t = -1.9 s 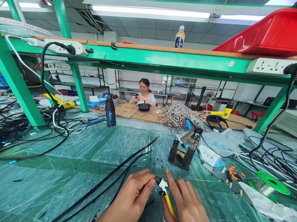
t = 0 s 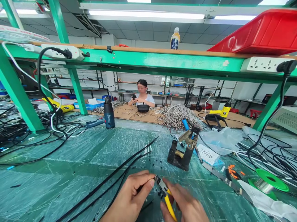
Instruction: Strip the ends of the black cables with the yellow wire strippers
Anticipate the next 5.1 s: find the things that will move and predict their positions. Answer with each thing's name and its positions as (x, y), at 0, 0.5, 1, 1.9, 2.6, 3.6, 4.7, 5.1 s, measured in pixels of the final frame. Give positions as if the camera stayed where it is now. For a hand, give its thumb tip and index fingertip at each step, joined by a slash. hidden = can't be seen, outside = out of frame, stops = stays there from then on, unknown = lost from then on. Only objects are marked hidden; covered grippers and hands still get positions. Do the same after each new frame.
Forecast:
yellow wire strippers: (166, 194) (171, 190) (177, 186) (180, 199) (179, 200) (181, 191) (178, 189) (195, 176)
black cable: (140, 188) (141, 188) (152, 190) (152, 204) (153, 202) (153, 199) (147, 196) outside
left hand: (153, 184)/(157, 178) (157, 182)/(164, 189) (165, 189)/(161, 209) (164, 199)/(164, 211) (166, 193)/(164, 204) (168, 195)/(172, 204) (160, 183)/(164, 194) (173, 206)/outside

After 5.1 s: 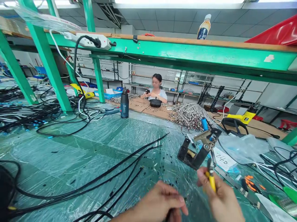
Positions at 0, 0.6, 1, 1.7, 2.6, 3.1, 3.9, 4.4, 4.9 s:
yellow wire strippers: (211, 176) (182, 187) (188, 179) (189, 185) (177, 184) (175, 184) (176, 184) (178, 184) (179, 186)
black cable: (169, 215) (166, 188) stops
black cable: (123, 185) (135, 165) (165, 166) (166, 182) (157, 170) (158, 173) stops
left hand: (186, 197)/(190, 218) (142, 154)/(143, 155) (176, 163)/(177, 165) (181, 183)/(180, 195) (171, 169)/(171, 178) (170, 173)/(170, 182) (171, 172)/(173, 182) (171, 174)/(172, 180) (171, 177)/(173, 181)
right hand: (197, 175)/(197, 178) (181, 178)/(171, 179) (183, 173)/(178, 183) (180, 179)/(180, 188) (173, 197)/(172, 179) (172, 197)/(170, 179) (174, 198)/(169, 179) (177, 194)/(173, 173) (182, 195)/(174, 173)

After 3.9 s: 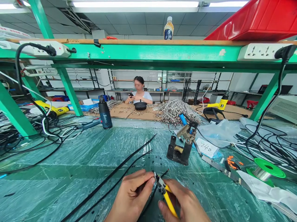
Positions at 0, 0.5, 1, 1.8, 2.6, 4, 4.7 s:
yellow wire strippers: (165, 190) (166, 189) (167, 192) (168, 196) (165, 190) stops
black cable: (141, 187) (141, 189) (140, 189) (139, 191) (141, 197) (140, 191) (139, 190)
left hand: (155, 181)/(159, 190) (155, 183)/(157, 189) (154, 187)/(157, 190) (157, 191)/(146, 207) (153, 187)/(158, 194) (153, 179)/(159, 174) (153, 180)/(158, 183)
right hand: (163, 207)/(157, 187) (166, 201)/(160, 179) (171, 201)/(161, 179) (173, 200)/(160, 181) (167, 202)/(160, 180) (168, 194)/(165, 172) (167, 194)/(166, 171)

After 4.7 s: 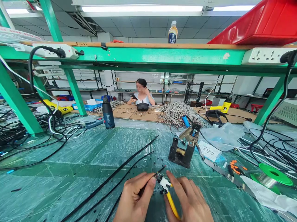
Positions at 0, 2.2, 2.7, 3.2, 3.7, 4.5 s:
yellow wire strippers: (168, 190) (168, 191) (168, 191) (168, 192) (179, 183) (182, 190)
black cable: (142, 191) (142, 191) (141, 183) (141, 185) (143, 183) (154, 193)
left hand: (156, 181)/(160, 185) (158, 183)/(164, 182) (155, 177)/(160, 192) (158, 180)/(164, 179) (157, 178)/(163, 181) (168, 189)/(165, 208)

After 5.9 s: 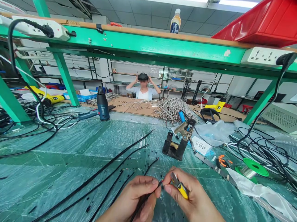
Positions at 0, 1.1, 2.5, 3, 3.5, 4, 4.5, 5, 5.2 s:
yellow wire strippers: (180, 186) (189, 179) (169, 179) (167, 186) (166, 186) (166, 185) (182, 177) (167, 172) (170, 172)
black cable: (143, 200) (139, 181) (140, 177) (141, 182) (141, 182) (142, 181) (111, 206) stops
left hand: (157, 180)/(160, 196) (157, 171)/(156, 190) (154, 171)/(158, 172) (154, 178)/(159, 181) (155, 177)/(159, 184) (155, 176)/(157, 188) outside/(186, 221) (146, 161)/(148, 168) (133, 153)/(133, 163)
right hand: (165, 188)/(164, 191) (176, 174)/(173, 179) (161, 184)/(159, 184) (159, 192)/(157, 194) (158, 191)/(165, 201) (158, 190)/(166, 201) (180, 163)/(173, 170) (166, 167)/(161, 168) (169, 166)/(163, 175)

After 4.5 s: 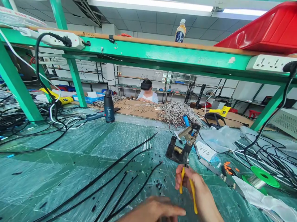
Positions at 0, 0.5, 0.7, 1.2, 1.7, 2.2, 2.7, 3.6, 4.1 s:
yellow wire strippers: (187, 181) (171, 176) (174, 175) (174, 170) (177, 172) (168, 178) (166, 180) stops
black cable: (107, 183) (107, 183) (107, 183) (143, 153) (149, 168) (145, 171) (145, 178) (146, 183) (146, 185)
left hand: outside (151, 163)/(153, 170) (139, 155)/(138, 165) (154, 150)/(153, 148) (162, 158)/(163, 161) (159, 167)/(160, 172) (158, 171)/(158, 183) (156, 176)/(160, 175) (156, 176)/(159, 178)
right hand: (185, 167)/(177, 174) (171, 171)/(166, 172) (173, 169)/(167, 178) (170, 171)/(168, 180) (172, 171)/(169, 176) (165, 181)/(165, 174) (163, 184)/(163, 175) (162, 187)/(162, 174) (162, 184)/(162, 177)

